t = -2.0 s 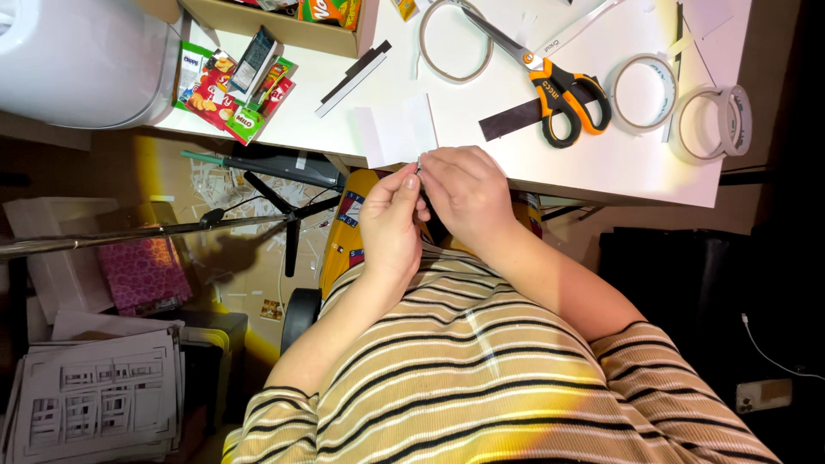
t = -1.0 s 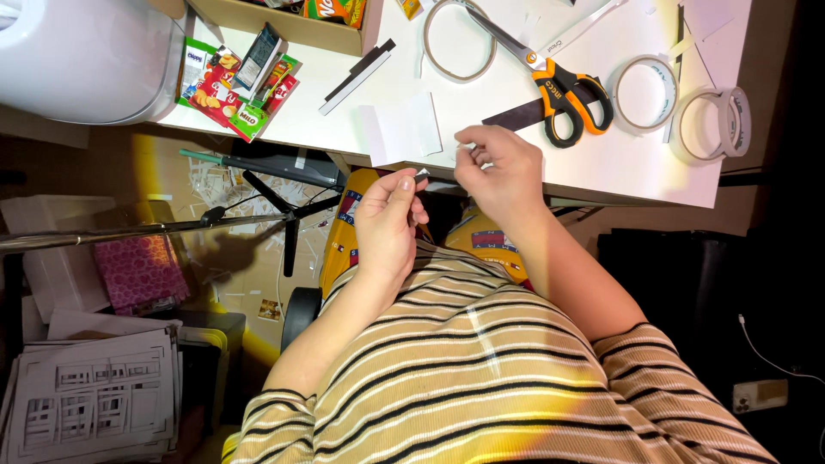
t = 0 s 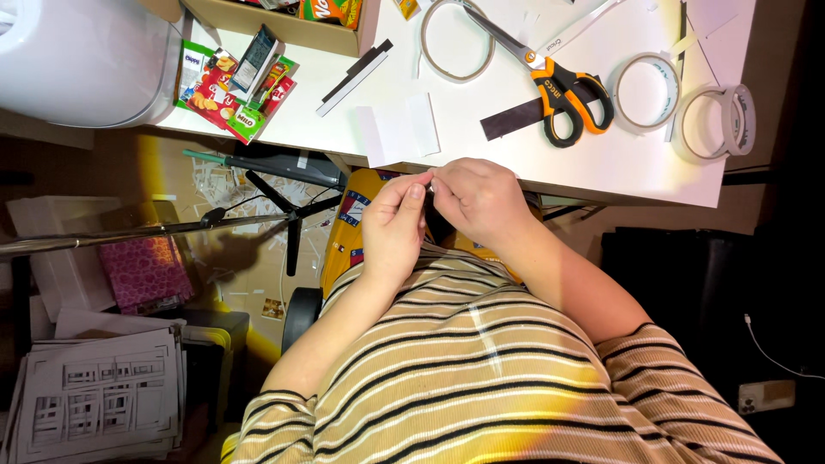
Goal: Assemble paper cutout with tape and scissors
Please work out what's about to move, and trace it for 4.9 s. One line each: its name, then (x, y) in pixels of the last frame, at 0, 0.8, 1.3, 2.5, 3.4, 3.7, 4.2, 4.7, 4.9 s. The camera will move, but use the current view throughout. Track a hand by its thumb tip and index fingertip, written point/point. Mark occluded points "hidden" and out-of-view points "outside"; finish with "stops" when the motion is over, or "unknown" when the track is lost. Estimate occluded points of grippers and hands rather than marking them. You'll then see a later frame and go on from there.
small black paper rectangle: (428, 186) (421, 182) (405, 173) (385, 165) (371, 161) (357, 147) (402, 163) (422, 170) (426, 172)
folded white paper cutout: (397, 130) (397, 130) (397, 130) (397, 130) (372, 122) (380, 111) stops
left hand: (416, 184)/(429, 173) (406, 184)/(418, 175) (393, 179)/(400, 166) (381, 175)/(379, 161) (367, 172)/(363, 161) (354, 160)/(349, 148) (394, 174)/(390, 163) (411, 177)/(410, 167) (418, 178)/(417, 169)
right hand: (434, 177)/(431, 180) (432, 173)/(426, 172) (445, 178)/(436, 176) (445, 188)/(439, 184) (405, 140)/(396, 129) (431, 146)/(427, 141) (420, 200)/(416, 187) (432, 180)/(430, 163) (438, 173)/(431, 167)

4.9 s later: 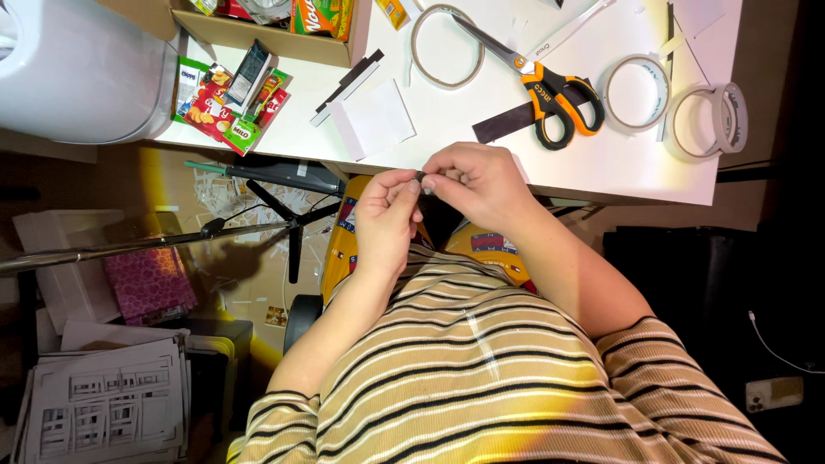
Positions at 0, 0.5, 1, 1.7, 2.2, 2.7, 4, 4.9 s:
small black paper rectangle: (420, 177) (393, 216) (413, 216) (449, 213) (448, 161) stops
white double-sided tape roll: (634, 93) (634, 93) (634, 93) (634, 93) (634, 93) (634, 93) (635, 73) (515, 170)
left hand: (413, 183)/(413, 174) (317, 188)/(385, 148) (325, 192)/(382, 137) (443, 216)/(443, 208) (417, 193)/(413, 172) (437, 192)/(431, 154) (455, 213)/(463, 194) (485, 205)/(495, 192)
right hand: (432, 177)/(425, 172) (438, 144)/(433, 133) (418, 219)/(408, 196) (457, 217)/(454, 224) (465, 163)/(465, 156) (497, 127)/(498, 124) (613, 93)/(601, 103) (488, 203)/(489, 191)

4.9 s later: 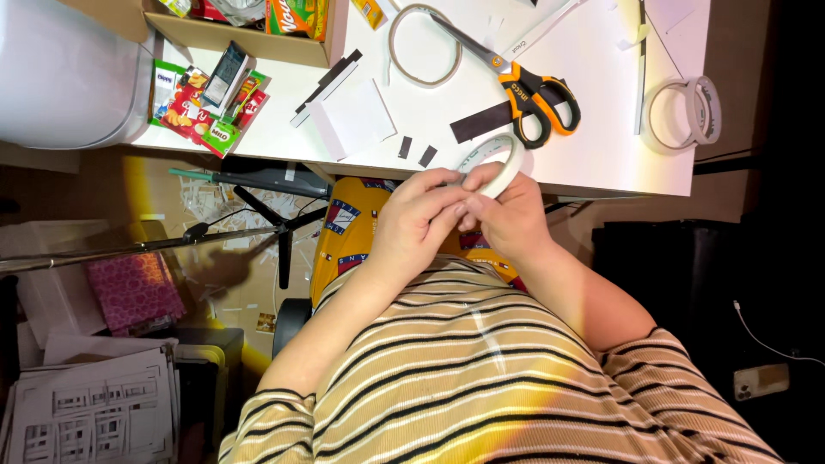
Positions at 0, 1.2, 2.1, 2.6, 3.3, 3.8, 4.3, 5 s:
small black paper rectangle: (428, 156) (428, 156) (419, 170) (416, 167) (417, 169) (425, 177) (434, 183) (435, 186)
white double-sided tape roll: (490, 168) (493, 123) (462, 126) (460, 122) (458, 129) (502, 151) (496, 142) (519, 160)
left hand: (462, 203)/(471, 190) (414, 197)/(413, 180) (411, 186)/(416, 178) (407, 184)/(414, 177) (415, 177)/(417, 178) (417, 185)/(415, 186) (433, 183)/(437, 197) (428, 191)/(434, 192)
right hand: (467, 201)/(467, 190) (441, 160)/(445, 146) (428, 170)/(427, 162) (425, 167)/(425, 156) (425, 169)/(423, 160) (436, 168)/(447, 157) (432, 188)/(444, 170) (448, 184)/(466, 158)

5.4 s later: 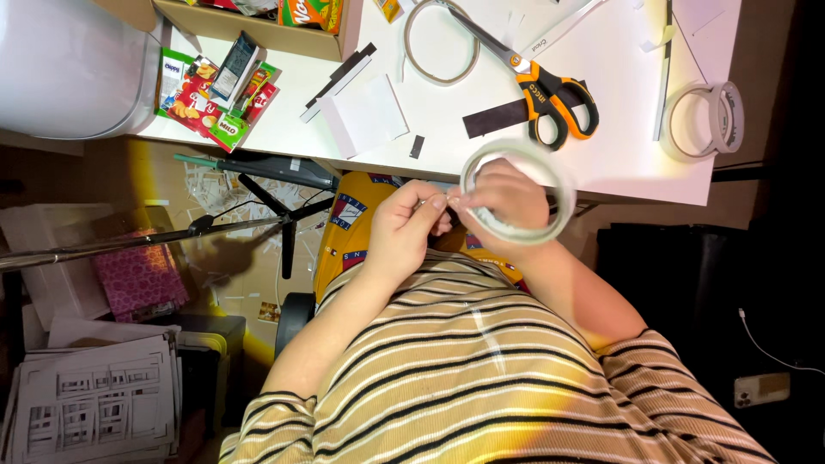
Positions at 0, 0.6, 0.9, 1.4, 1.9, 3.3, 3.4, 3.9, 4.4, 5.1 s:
small black paper rectangle: (416, 147) (416, 147) (416, 147) (416, 147) (416, 147) (426, 177) (428, 173) (424, 166) (424, 171) (425, 175)
white double-sided tape roll: (518, 192) (498, 227) (507, 234) (559, 227) (541, 142) (455, 136) (450, 132) (430, 128) (408, 127) (462, 147)
left hand: (441, 197)/(450, 205) (445, 194)/(450, 201) (450, 191)/(455, 197) (403, 180)/(417, 183) (380, 163)/(373, 171) (408, 174)/(419, 170) (407, 173)/(420, 168) (419, 181)/(416, 166) (416, 182)/(416, 165) (426, 179)/(410, 174)
right hand: (454, 195)/(457, 197) (459, 206)/(465, 218) (475, 200)/(482, 215) (494, 194)/(503, 204) (480, 167)/(492, 164) (447, 181)/(451, 166) (444, 180)/(446, 165) (434, 171)/(435, 158) (431, 166)/(428, 158) (434, 171)/(436, 167)

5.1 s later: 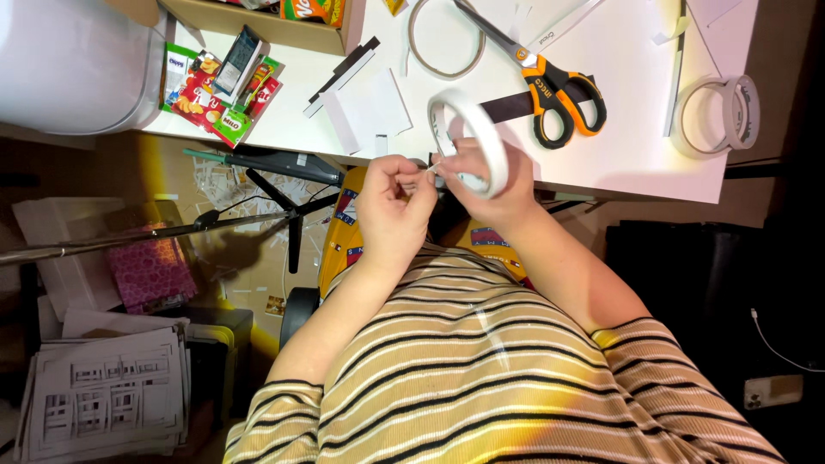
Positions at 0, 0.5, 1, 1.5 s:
small black paper rectangle: (429, 171) (440, 183) (444, 189) (458, 189)
white double-sided tape roll: (467, 143) (464, 181) (487, 142) (511, 123)
left hand: (430, 175)/(414, 170) (434, 185)/(417, 175) (443, 198)/(431, 169) (456, 192)/(457, 215)
right hand: (439, 167)/(440, 163) (442, 171)/(449, 169) (450, 180)/(459, 173) (469, 180)/(477, 158)

